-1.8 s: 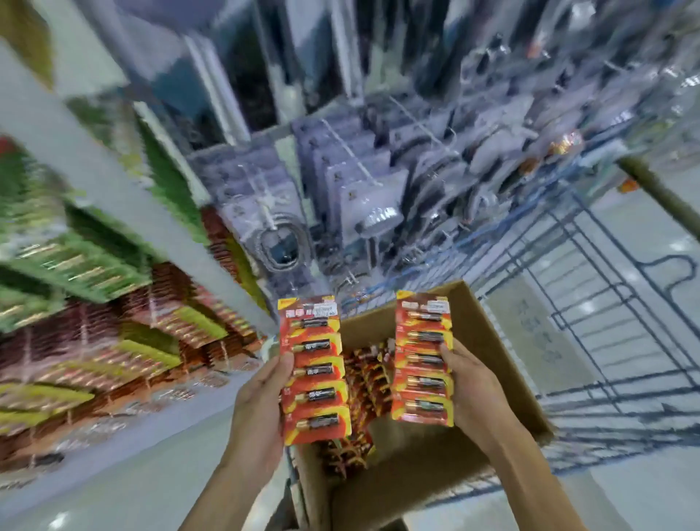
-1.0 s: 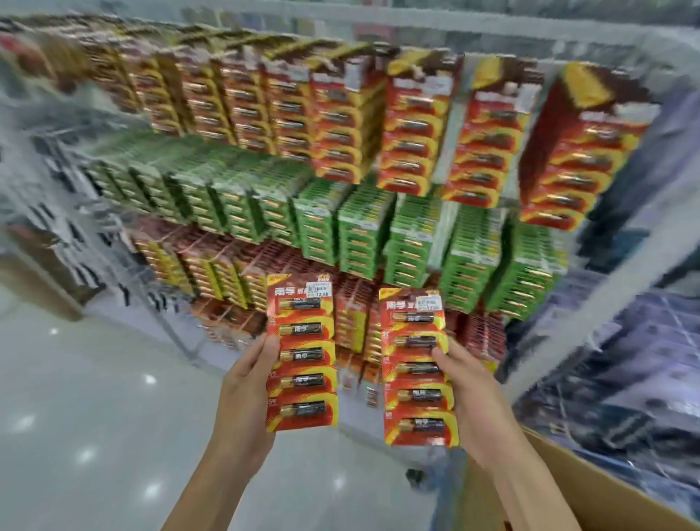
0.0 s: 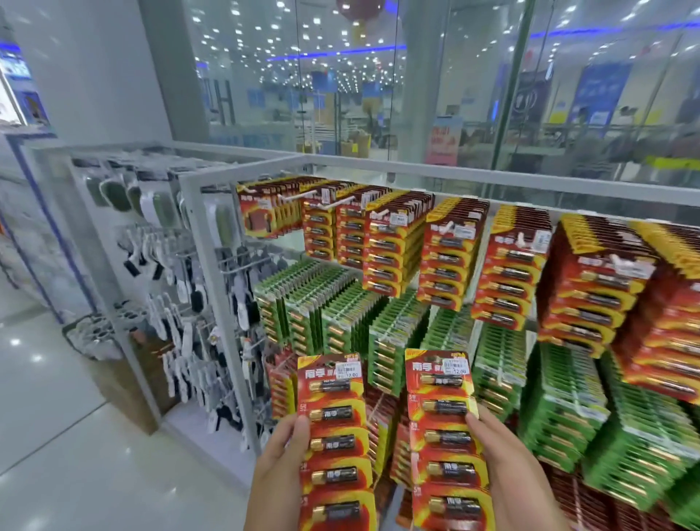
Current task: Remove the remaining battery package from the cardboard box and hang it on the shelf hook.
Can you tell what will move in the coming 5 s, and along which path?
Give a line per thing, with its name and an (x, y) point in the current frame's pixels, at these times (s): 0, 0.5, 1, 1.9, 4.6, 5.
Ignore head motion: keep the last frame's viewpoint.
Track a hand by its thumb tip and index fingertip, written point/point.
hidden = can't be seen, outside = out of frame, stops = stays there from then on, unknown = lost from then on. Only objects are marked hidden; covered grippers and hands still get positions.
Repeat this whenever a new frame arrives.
red and yellow battery pack: (335, 443) (311, 339) (306, 248) (344, 236) hidden hidden
red and yellow battery pack: (448, 440) (396, 349) (377, 330) (416, 289) hidden hidden
left hand: (310, 412)/(322, 416) (298, 307)/(309, 312) (292, 229)/(308, 233) (331, 220)/(345, 221) outside outside
right hand: (456, 410)/(455, 397) (413, 319)/(417, 315) (392, 302)/(403, 305) (436, 267)/(453, 265) outside unknown

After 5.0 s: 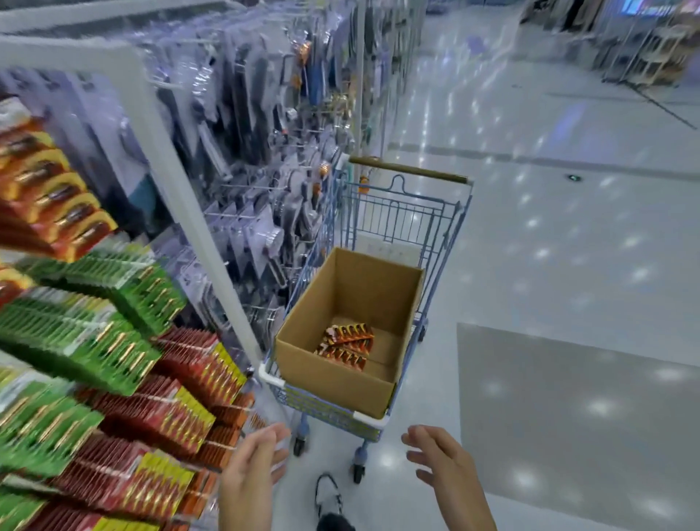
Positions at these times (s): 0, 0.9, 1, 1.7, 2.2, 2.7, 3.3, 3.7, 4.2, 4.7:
red and yellow battery pack: hidden hidden hidden (340, 347) (343, 348) (353, 344) (350, 327) (305, 319) outside hidden
red and yellow battery pack: (350, 333) (350, 333) (350, 333) (350, 333) (350, 333) (343, 335) (353, 311) (332, 281) (220, 440) outside
left hand: (271, 431)/(286, 429) (313, 313)/(319, 309) (321, 319)/(325, 315) (344, 348)/(338, 356) (348, 345)/(343, 352) (355, 342)/(348, 346) (350, 324)/(343, 331) (309, 320)/(293, 328) outside unknown
right hand: (415, 426)/(405, 436) (387, 285)/(381, 291) (384, 282)/(380, 287) (382, 285)/(381, 289) (365, 291)/(362, 294) (348, 339)/(348, 330) (353, 310)/(348, 308) (335, 286)/(319, 284) (211, 440)/(197, 448) outside

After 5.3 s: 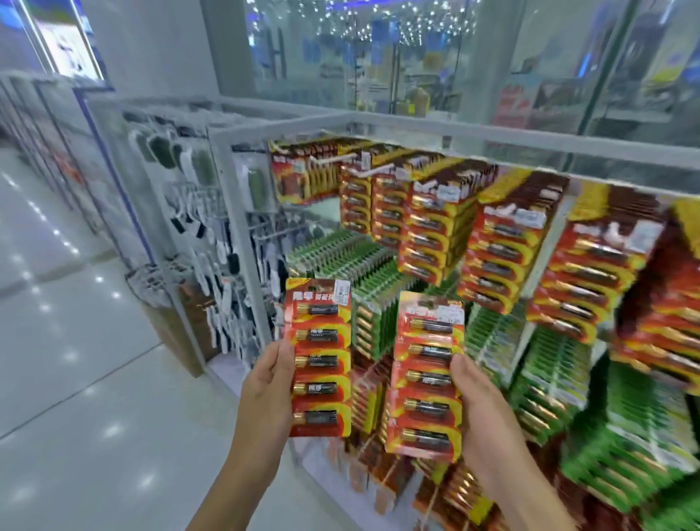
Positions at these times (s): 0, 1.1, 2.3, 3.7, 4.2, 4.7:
red and yellow battery pack: (318, 357) (298, 203) (351, 199) (351, 195) hidden hidden
red and yellow battery pack: (428, 376) (347, 286) (346, 238) (388, 209) hidden hidden
left hand: (291, 339)/(312, 348) (285, 187)/(296, 193) (332, 188)/(344, 195) (318, 293)/(330, 299) (412, 421)/(414, 429) outside
right hand: (451, 348)/(428, 342) (355, 253)/(359, 262) (359, 214)/(365, 210) (392, 332)/(395, 328) outside unknown

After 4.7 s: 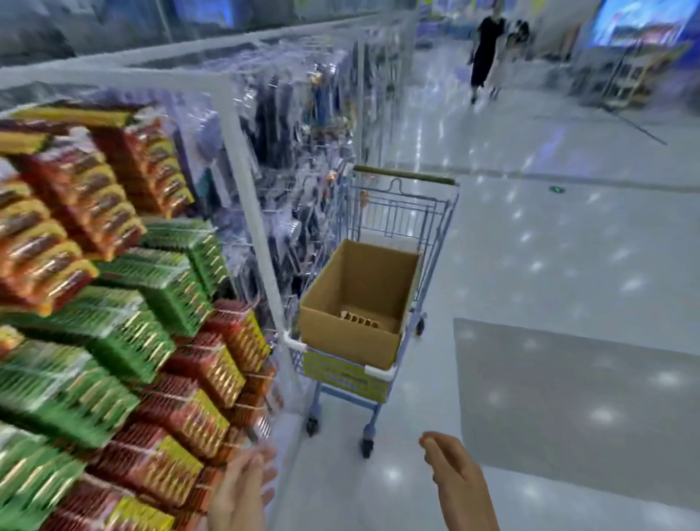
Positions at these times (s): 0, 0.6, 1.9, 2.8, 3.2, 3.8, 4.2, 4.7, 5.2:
red and yellow battery pack: hidden hidden (352, 304) (361, 312) (363, 312) (358, 282) (333, 266) (265, 374) outside
red and yellow battery pack: hidden (357, 323) (357, 323) (356, 323) (359, 342) (368, 293) (351, 268) (277, 324) (150, 481)
left hand: (253, 456)/(276, 445) (320, 316)/(328, 315) (353, 304)/(353, 308) (356, 312)/(350, 311) (358, 308)/(353, 314) (351, 277)/(346, 284) (325, 260)/(316, 267) (240, 394)/(230, 384) outside
right hand: (425, 443)/(420, 442) (420, 339)/(416, 339) (385, 261)/(384, 264) (361, 297)/(361, 296) (354, 326)/(358, 316) (365, 264)/(359, 264) (350, 231)/(342, 236) (279, 283)/(267, 307) (139, 437)/(122, 479)

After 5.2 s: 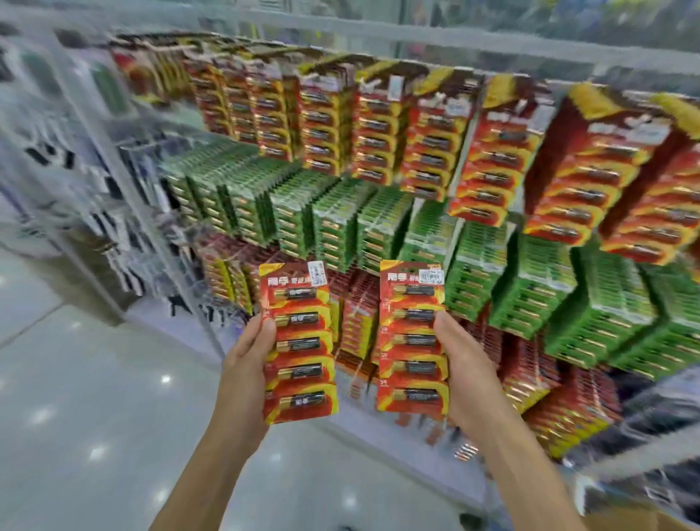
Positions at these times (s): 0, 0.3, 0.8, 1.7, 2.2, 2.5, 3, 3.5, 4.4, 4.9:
red and yellow battery pack: (297, 342) (261, 301) (219, 215) (154, 109) (161, 106) (191, 98) (203, 99) (210, 103) (211, 98) hidden
red and yellow battery pack: (412, 338) (369, 297) (301, 222) (233, 187) (219, 178) (216, 159) (210, 124) (241, 116) (251, 108) hidden
left hand: (277, 320)/(292, 314) (236, 268)/(256, 269) (197, 189)/(212, 191) (122, 78)/(144, 84) (135, 75)/(151, 77) (167, 67)/(185, 79) (180, 80)/(191, 87) (182, 87)/(193, 95) (203, 197)/(215, 201) (320, 303)/(328, 313)
right hand: (436, 313)/(410, 312) (383, 264)/(361, 267) (307, 186)/(295, 192) (227, 145)/(232, 155) (206, 125)/(229, 146) (200, 110)/(214, 121) (201, 90)/(196, 89) (223, 72)/(231, 88) (267, 200)/(275, 202) (357, 389)/(354, 393)

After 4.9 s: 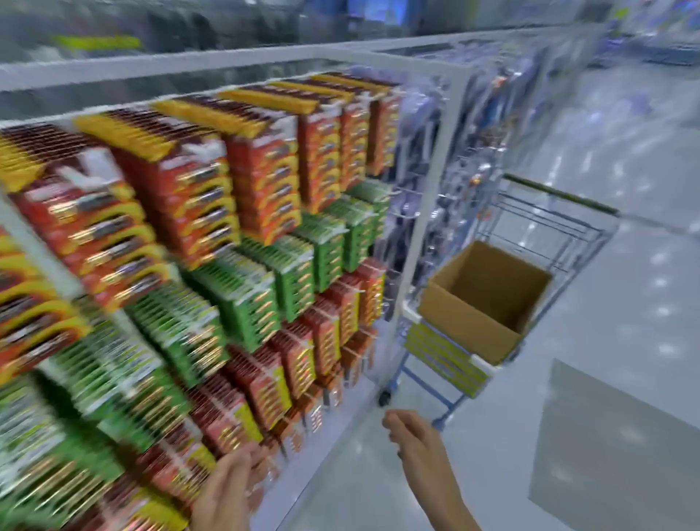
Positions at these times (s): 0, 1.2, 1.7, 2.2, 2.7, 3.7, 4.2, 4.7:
red and yellow battery pack: hidden hidden hidden (460, 315) (451, 354) (466, 329) (478, 289) (462, 299)
red and yellow battery pack: hidden hidden hidden (442, 318) (442, 318) (442, 318) (449, 328) (440, 339)
left hand: (249, 445)/(265, 438) (475, 274)/(484, 277) (465, 269)/(470, 270) (469, 317)/(470, 315) (459, 351)/(451, 360) (462, 321)/(454, 328) (479, 284)/(466, 288) (468, 297)/(454, 300)
right hand: (390, 413)/(385, 420) (552, 311)/(547, 311) (528, 274)/(525, 276) (509, 280)/(507, 282) (507, 292)/(506, 295) (498, 292)/(495, 295) (455, 337)/(445, 332) (443, 355)/(434, 336)

